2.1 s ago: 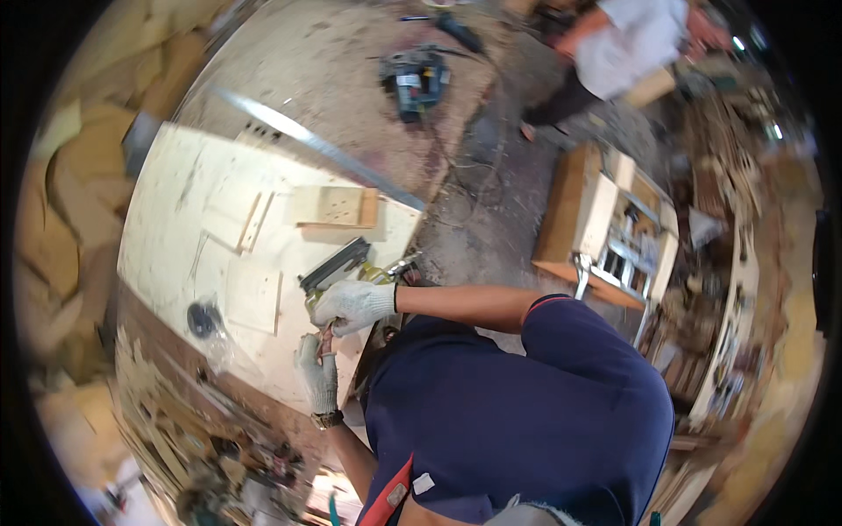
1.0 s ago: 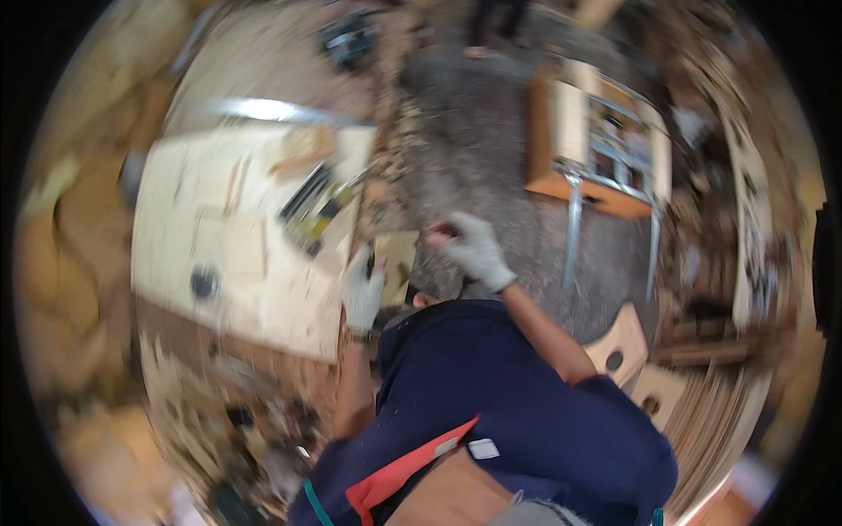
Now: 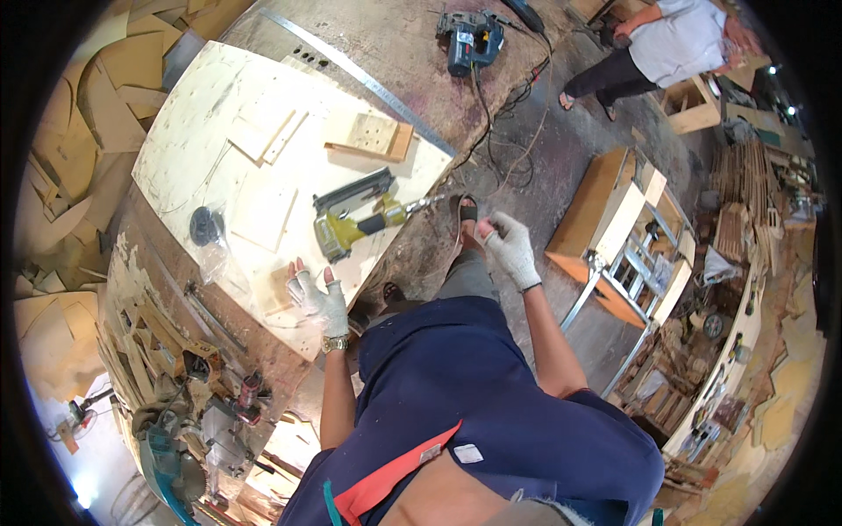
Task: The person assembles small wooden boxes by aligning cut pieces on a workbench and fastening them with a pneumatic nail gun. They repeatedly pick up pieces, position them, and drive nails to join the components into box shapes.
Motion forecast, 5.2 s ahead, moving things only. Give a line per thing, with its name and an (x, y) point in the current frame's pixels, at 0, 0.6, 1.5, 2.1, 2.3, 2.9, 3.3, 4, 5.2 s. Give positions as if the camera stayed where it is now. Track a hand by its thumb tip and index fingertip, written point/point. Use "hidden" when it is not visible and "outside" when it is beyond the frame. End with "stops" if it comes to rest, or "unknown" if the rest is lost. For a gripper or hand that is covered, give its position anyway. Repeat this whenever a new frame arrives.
small metal air blow gun: (510, 25) (494, 18) (551, 38) (529, 104) (518, 134) (474, 243) (485, 287) (517, 133) (511, 1)
thin air hose with metal coupler: hidden hidden (554, 68) (535, 124) (526, 147) (493, 231) (479, 290) (444, 181) (406, 314)
left hand: (327, 270)/(299, 260) (378, 213)/(352, 215) (385, 286)/(365, 292) (401, 379)/(390, 381) (410, 382)/(400, 383) (421, 356)/(412, 353) (455, 267)/(460, 281) (415, 174)/(432, 183) (406, 312)/(407, 311)
right hand: (481, 224)/(484, 225) (500, 29)/(506, 26) (542, 39)/(524, 36) (693, 184)/(659, 175) (594, 301)/(585, 286) (487, 238)/(482, 219) (495, 282)/(487, 275) (494, 141)/(500, 154) (489, 5)/(491, 13)

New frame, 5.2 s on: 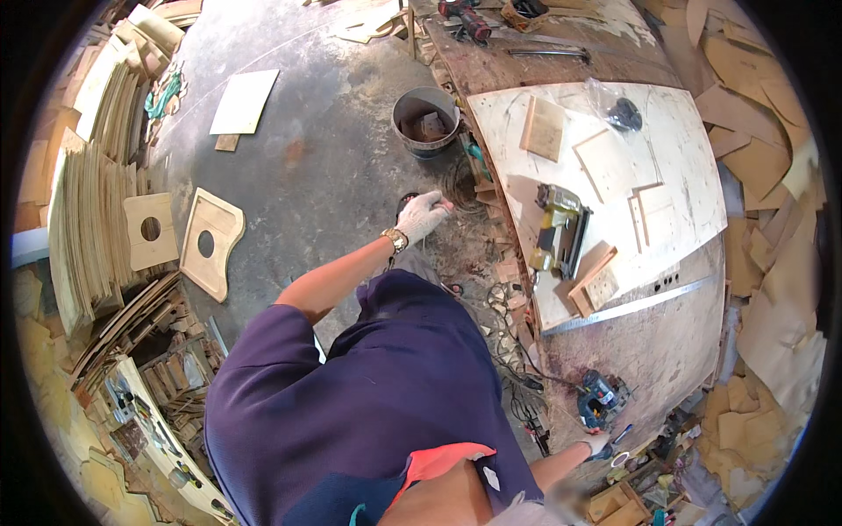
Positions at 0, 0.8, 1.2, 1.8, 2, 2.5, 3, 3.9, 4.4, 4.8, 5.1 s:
yellow Meite pneumatic staple gun: hidden hidden (383, 132) outside outside (645, 113) (606, 228) (567, 164) (566, 168) (565, 167) (552, 156)
thin air hose with metal coupler: (445, 206) (472, 228) (494, 246) (475, 82) (533, 76) (523, 150) (515, 194) (529, 208) (535, 215) (537, 214) (533, 203)
left hand: (448, 208)/(445, 208) (464, 130)/(465, 131) (394, 143)/(394, 138) (460, 1)/(454, 12) outside (659, 148)/(652, 140) (521, 143)/(557, 148) (560, 127)/(570, 112) (563, 133)/(576, 117) stops
right hand: (609, 431)/(602, 429) (520, 372)/(507, 370) (489, 237)/(528, 231) (465, 102)/(520, 59) (500, 82)/(561, 46) (592, 152)/(632, 156) (584, 238)/(604, 242) (561, 150)/(570, 167) (558, 152)/(568, 166) (555, 153)/(566, 165) (545, 146)/(556, 154)

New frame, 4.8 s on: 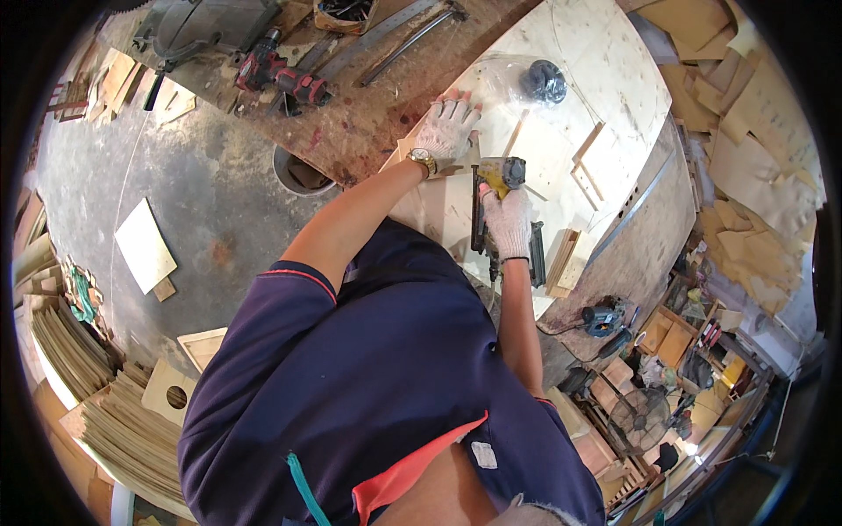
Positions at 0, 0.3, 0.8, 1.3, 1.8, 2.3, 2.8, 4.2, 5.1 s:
yellow Meite pneumatic staple gun: (497, 193) (480, 194) (496, 191) (500, 183) (524, 163) (483, 163) (461, 184) (490, 167) (570, 250)
thin air hose with metal coupler: (493, 270) (487, 269) (493, 264) (502, 262) (483, 253) hidden hidden hidden (496, 286)
strip of metal staples: hidden hidden hidden hidden hidden hidden hidden (427, 24) (551, 220)
left hand: (474, 132)/(480, 105) (473, 133)/(479, 104) (465, 128)/(475, 105) (454, 123)/(469, 96) (497, 186)/(495, 151) (428, 102)/(412, 104) outside (430, 20)/(435, 20) (552, 233)/(549, 216)
right hand: (481, 187)/(495, 184) (468, 191)/(482, 184) (480, 185)/(492, 179) (485, 179)/(496, 174) (504, 154)/(516, 151) (466, 149)/(479, 150) (443, 172)/(464, 187) (476, 152)/(490, 149) (588, 257)/(569, 228)

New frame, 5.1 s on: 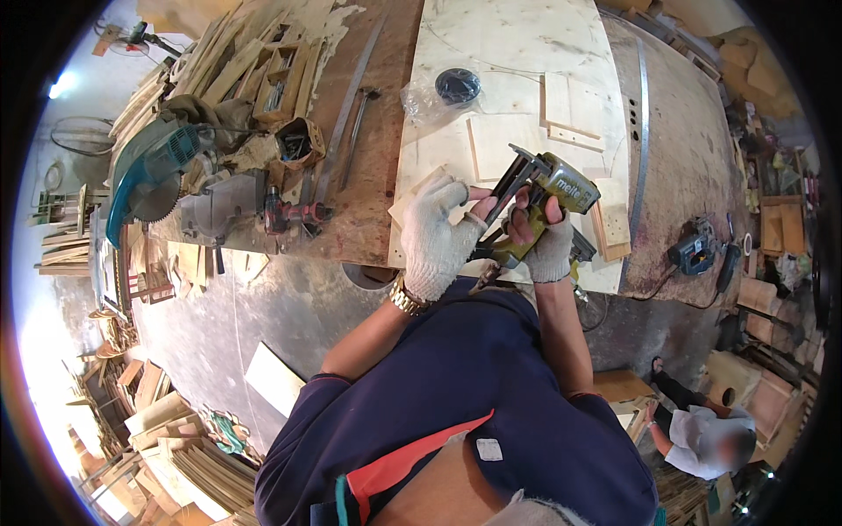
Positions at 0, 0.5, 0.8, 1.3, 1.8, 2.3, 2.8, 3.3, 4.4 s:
small rectangular wooden panel: (420, 199) (420, 199) (420, 199) (420, 199) (420, 199) (420, 199) (420, 199) (420, 199) (449, 196)
yellow Meite pneumatic staple gun: (538, 205) (545, 212) (545, 214) (525, 216) (527, 214) (524, 207) (514, 205) (421, 239) (493, 186)
thin air hose with metal coupler: (487, 277) (495, 288) (492, 292) (496, 292) (498, 290) (497, 293) (502, 297) (482, 282) (543, 246)
strip of metal staples: (482, 195) (487, 210) (490, 214) (472, 224) (474, 210) (499, 208) hidden hidden hidden
left hand: (489, 204)/(480, 192) (497, 219)/(488, 207) (495, 224)/(490, 210) (483, 220)/(478, 212) (476, 216)/(478, 199) (495, 224)/(493, 201) (504, 224)/(483, 203) (382, 208)/(389, 209) (443, 187)/(420, 165)
right hand: (559, 198)/(524, 187) (565, 210)/(529, 196) (565, 212)/(528, 207) (544, 210)/(514, 206) (543, 204)/(511, 200) (562, 183)/(529, 184) (542, 180)/(516, 186) (430, 229)/(426, 241) (482, 193)/(493, 177)

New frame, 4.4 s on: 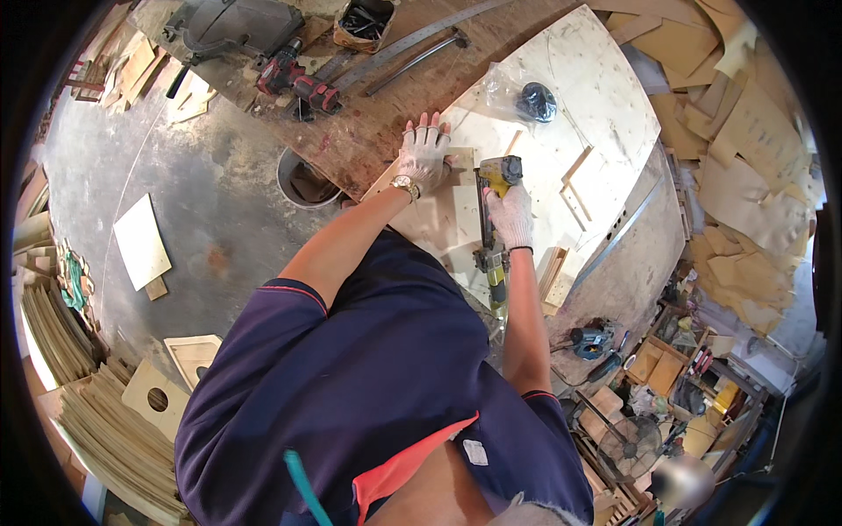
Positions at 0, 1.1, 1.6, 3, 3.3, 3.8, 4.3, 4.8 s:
small rectangular wooden panel: (445, 167) (445, 161) (440, 164) (439, 167) (442, 168) (447, 164) (473, 181) (443, 187)
yellow Meite pneumatic staple gun: (497, 192) (469, 200) (481, 193) (492, 180) (508, 209) (572, 312) (591, 293) (588, 289)
thin air hose with metal coupler: (504, 267) (480, 273) (483, 269) (493, 265) (492, 285) hidden hidden hidden
left hand: (449, 157)/(445, 124) (457, 157)/(453, 123) (449, 152)/(454, 118) (437, 141)/(450, 126) (439, 159)/(434, 124) (420, 179)/(414, 156) (448, 201)/(445, 180) (404, 161)/(387, 123)
right hand: (486, 191)/(501, 184) (455, 200)/(471, 198) (465, 196)/(482, 189) (481, 177)/(495, 172) (495, 204)/(509, 205) (564, 310)/(572, 307) (585, 294)/(596, 294) (589, 279)/(602, 279)

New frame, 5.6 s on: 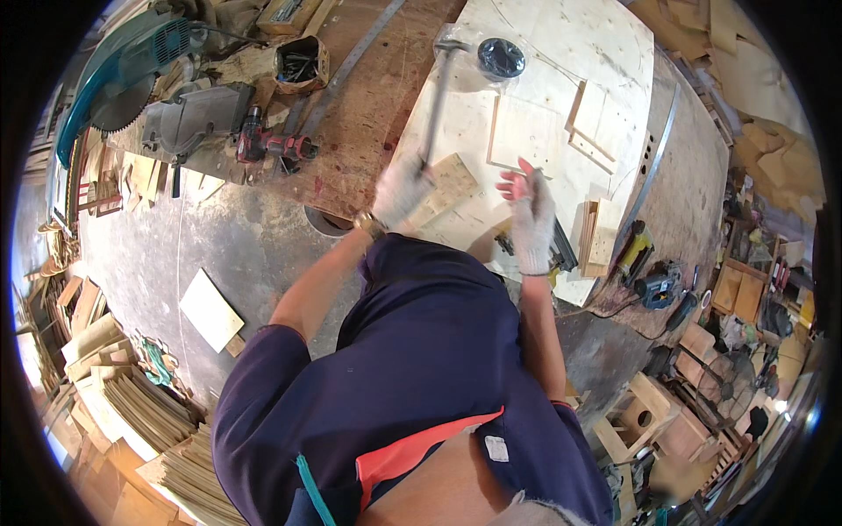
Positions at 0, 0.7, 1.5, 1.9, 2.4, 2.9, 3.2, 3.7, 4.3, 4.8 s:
small rectangular wooden panel: (441, 189) (438, 178) (436, 177) (430, 176) (433, 177) (424, 184) (469, 184) (483, 176) stops
metal-handled hammer: (438, 105) (477, 193) (459, 196) (630, 220) (640, 213) stops
large square plywood panel: (524, 133) (524, 133) (524, 133) (524, 133) (529, 139) (521, 132) (500, 129) (495, 139) stops
left hand: (431, 173)/(423, 169) (450, 196)/(436, 146) (451, 199)/(436, 149) (433, 205)/(412, 159) (406, 186)/(417, 183) (401, 202)/(398, 195) (435, 184)/(434, 176) (453, 169)/(454, 159) (426, 155)/(424, 155) (444, 160)/(442, 166)
right hand: (515, 178)/(519, 159) (474, 211)/(477, 210) (462, 206)/(465, 214) (617, 224)/(619, 227) (546, 161)/(571, 156) (539, 145)/(530, 153) (531, 144)/(518, 150) (522, 152)/(511, 157) (519, 152)/(508, 158) (522, 147)/(504, 155)

